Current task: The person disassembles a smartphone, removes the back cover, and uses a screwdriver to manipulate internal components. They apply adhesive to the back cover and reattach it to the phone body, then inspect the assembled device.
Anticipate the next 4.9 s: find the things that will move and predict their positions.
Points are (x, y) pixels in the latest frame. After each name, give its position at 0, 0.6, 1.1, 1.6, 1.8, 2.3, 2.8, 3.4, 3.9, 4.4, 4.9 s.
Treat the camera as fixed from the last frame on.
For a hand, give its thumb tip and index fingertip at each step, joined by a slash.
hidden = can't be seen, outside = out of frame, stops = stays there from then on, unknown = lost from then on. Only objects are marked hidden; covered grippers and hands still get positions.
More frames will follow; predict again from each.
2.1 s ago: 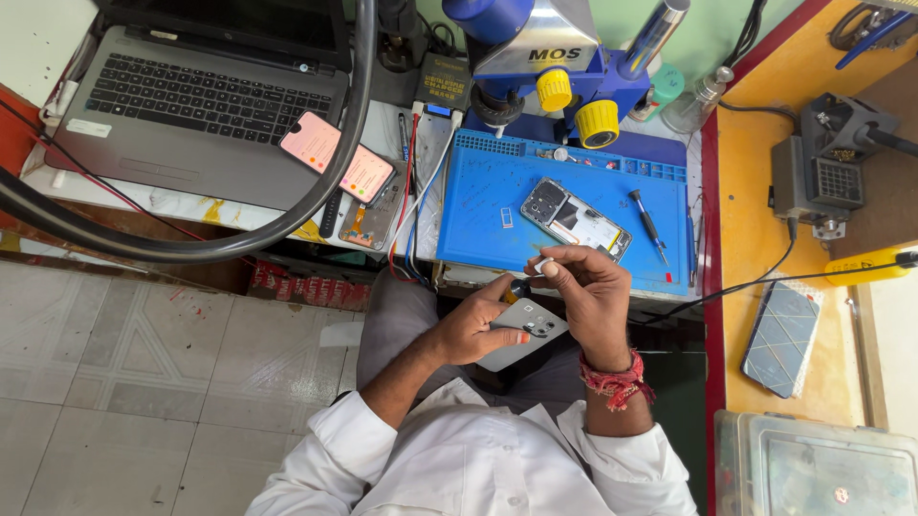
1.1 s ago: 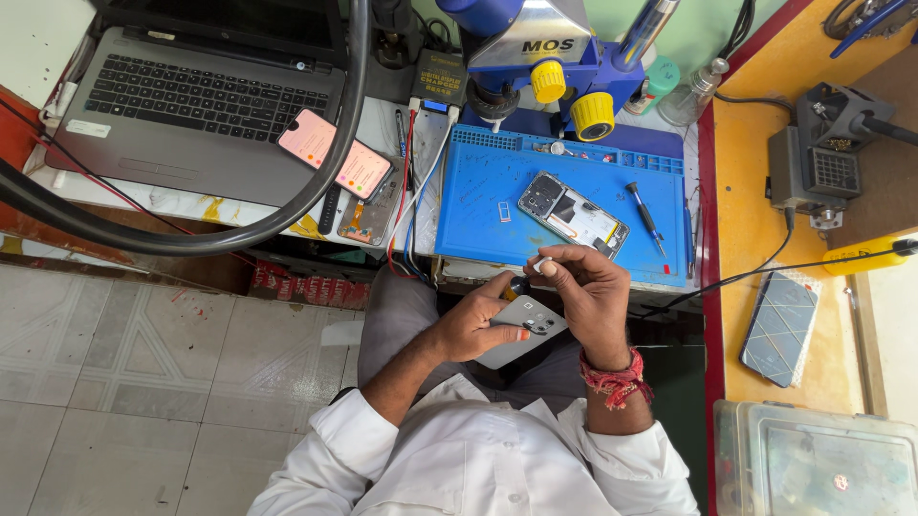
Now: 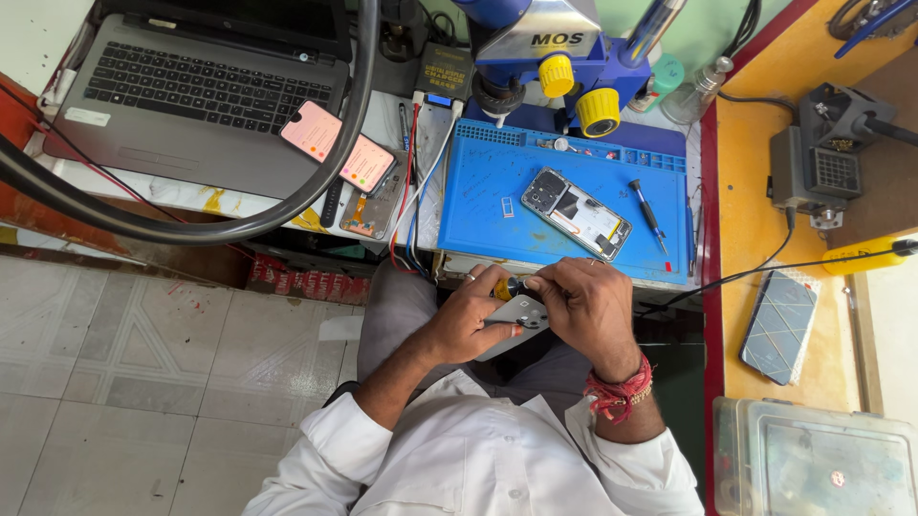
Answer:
mint green phone back cover: (509, 327) (503, 337) (483, 321) (499, 284) (491, 290) (519, 271) (589, 195) (570, 209) stops
silver glue tube: (505, 288) (538, 284) (576, 259) (721, 182) (697, 200) stops
left hand: (519, 337)/(520, 318) (507, 344)/(521, 326) (482, 306)/(497, 292) (490, 265)/(498, 253) (476, 250)/(486, 255) (538, 306)/(536, 231) (510, 204)/(505, 133) (505, 207)/(548, 131) (506, 210)/(553, 134) (515, 211)/(561, 141) (514, 210)/(558, 153)
right hand: (528, 276)/(539, 281) (539, 289)/(531, 265) (578, 266)/(570, 256) (735, 178)/(767, 177) (597, 266)/(599, 245) (543, 333)/(549, 291) (608, 236)/(621, 207) (588, 247)/(597, 219) (583, 253)/(593, 223) (586, 252)/(593, 223) (578, 253)/(589, 219)

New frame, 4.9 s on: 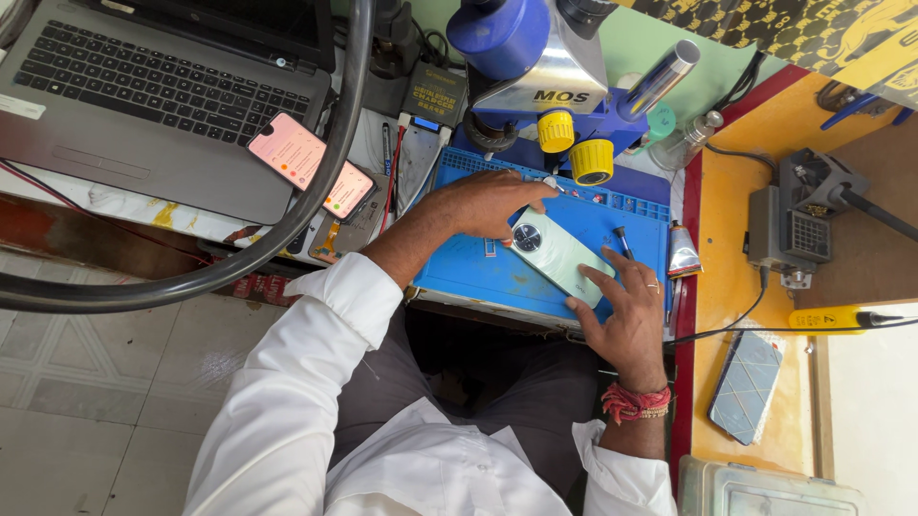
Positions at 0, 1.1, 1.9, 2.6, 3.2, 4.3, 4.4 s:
left hand: (506, 244)/(557, 192) (511, 236)/(552, 187) (506, 251)/(555, 192) (505, 263)/(543, 213) (516, 248)/(534, 236) stops
right hand: (568, 301)/(584, 268) (522, 257)/(513, 233) (524, 255)/(514, 235) (521, 256)/(525, 234) (519, 269)/(523, 242) (530, 267)/(523, 246) (528, 263)/(525, 244)

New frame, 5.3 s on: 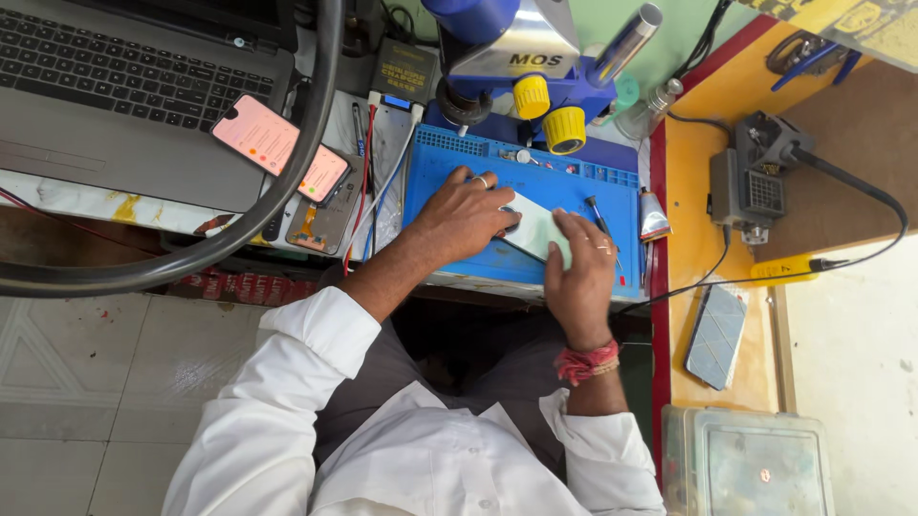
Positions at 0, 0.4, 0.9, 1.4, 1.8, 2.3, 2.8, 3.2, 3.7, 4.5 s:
mint green phone back cover: (539, 231) (534, 230) (546, 229) (543, 227) (550, 226) (552, 233) (549, 245) (545, 246) (542, 250) hidden
smartphone body with black screen: (538, 235) (538, 235) (538, 235) (538, 235) (538, 235) (551, 237) (551, 239) (548, 242) (545, 245) (353, 320)
left hand: (499, 230)/(504, 224) (503, 239)/(518, 219) (505, 234)/(530, 225) (518, 245)/(526, 228) (532, 249)/(539, 222) (527, 251)/(556, 186) (534, 234)/(533, 225) (533, 240)/(531, 230) (530, 239)/(529, 228) (380, 317)/(385, 309)
right hand: (554, 245)/(560, 211) (529, 275)/(560, 227) (544, 296)/(577, 248) (570, 261)/(577, 242) (549, 271)/(549, 254) (551, 255)/(588, 213) (563, 252)/(571, 234) (560, 244)/(556, 235) (576, 255)/(578, 257) (393, 372)/(373, 355)

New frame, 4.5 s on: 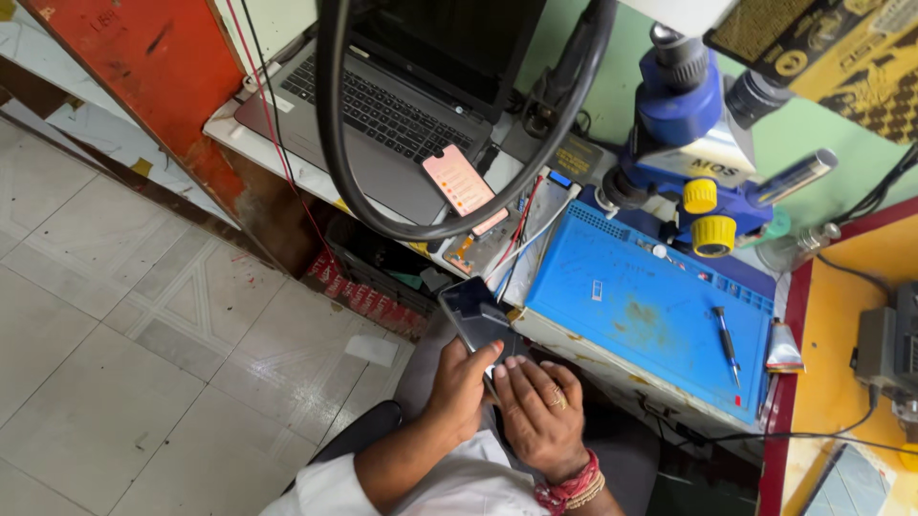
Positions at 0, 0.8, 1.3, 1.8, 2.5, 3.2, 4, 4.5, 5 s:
smartphone body with black screen: (485, 333) (430, 318) (443, 328) (447, 330) (435, 319) (470, 338) (522, 395) (538, 423) (547, 422)
phone with lit pink screen: (465, 188) (465, 188) (481, 171) (669, 297) (680, 306) stops
thin rubber band: hidden hidden hidden hidden (497, 208) (536, 301) (592, 437) (620, 458) (568, 417)
left hand: (498, 343)/(503, 339) (435, 334)/(433, 315) (447, 341)/(450, 320) (453, 343)/(457, 324) (439, 334)/(442, 315) (470, 354)/(479, 331) (512, 404)/(522, 400) (536, 427)/(550, 418) (531, 435)/(542, 414)
right hand: (504, 388)/(499, 362) (480, 276)/(494, 242) (477, 202)/(513, 143) (646, 317)/(705, 286) (498, 207)/(501, 201) (505, 341)/(508, 334) (703, 493)/(686, 500) (605, 463)/(613, 429) (543, 438)/(576, 386)

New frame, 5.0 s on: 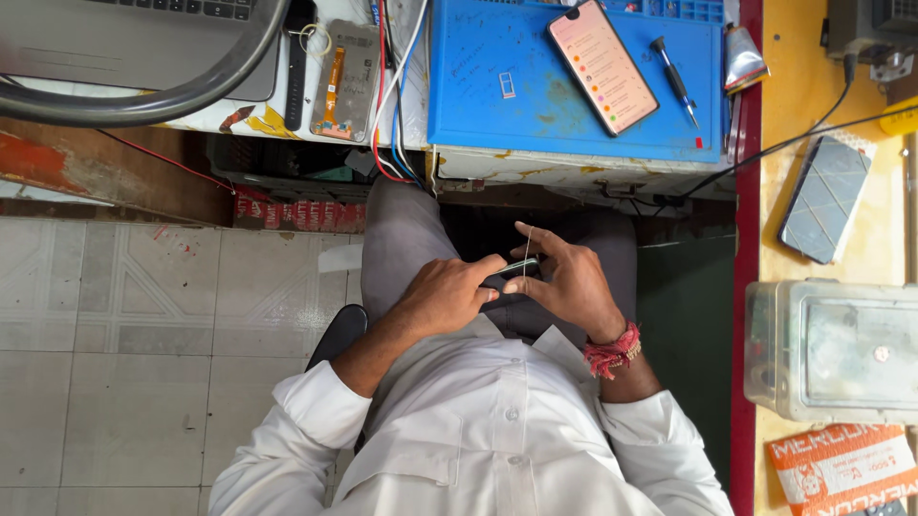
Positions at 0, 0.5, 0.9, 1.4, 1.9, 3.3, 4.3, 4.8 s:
smartphone body with black screen: (505, 277) (505, 285) (501, 297) (476, 271) (467, 265) (449, 272) (447, 280) (440, 277)
small SIM card tray: (506, 85) (506, 85) (506, 85) (506, 85) (506, 85) (442, 262) (450, 269) hidden
thin rubber band: (526, 261) (523, 297) (534, 292) hidden hidden hidden hidden hidden
left hand: (496, 296)/(500, 271) (486, 299)/(509, 270) (487, 305)/(509, 282) (466, 281)/(479, 243) (442, 270)/(447, 261) (415, 278)/(432, 272) (412, 282)/(430, 276) (408, 281)/(422, 276)
right hand: (508, 293)/(524, 226) (508, 344)/(507, 257) (529, 312)/(526, 289) (565, 254)/(547, 261) (509, 112)/(531, 102) (463, 260)/(447, 257) (451, 263)/(454, 261) (439, 274)/(434, 249)

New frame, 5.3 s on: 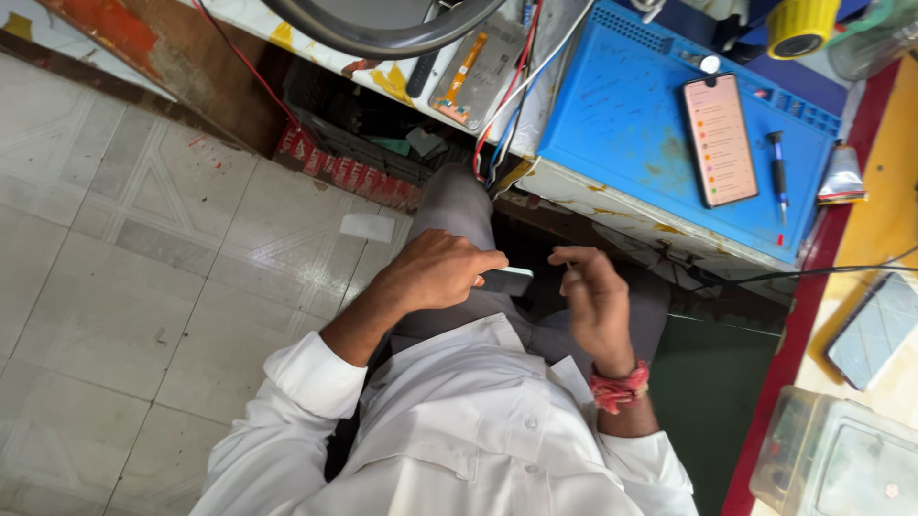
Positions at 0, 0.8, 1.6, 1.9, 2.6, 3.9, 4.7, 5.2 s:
smartphone body with black screen: (502, 281) (527, 306) (509, 290) (510, 290) (558, 306) (542, 309) (527, 257) (523, 244)
thin rubber band: hidden (552, 304) hidden hidden hidden (555, 318) (585, 255) (574, 251)
left hand: (480, 281)/(495, 269) (513, 309)/(541, 281) (498, 291)/(522, 259) (502, 290)/(525, 262) (556, 304)/(571, 290) (522, 317)/(564, 280) (527, 250)/(530, 223) (526, 235)/(520, 208)
right hand: (566, 273)/(558, 258) (559, 327)/(548, 307) (520, 346)/(525, 344) (551, 339)/(551, 337) (597, 288)/(597, 278) (545, 336)/(542, 298) (612, 289)/(607, 311) (591, 301)/(588, 315)

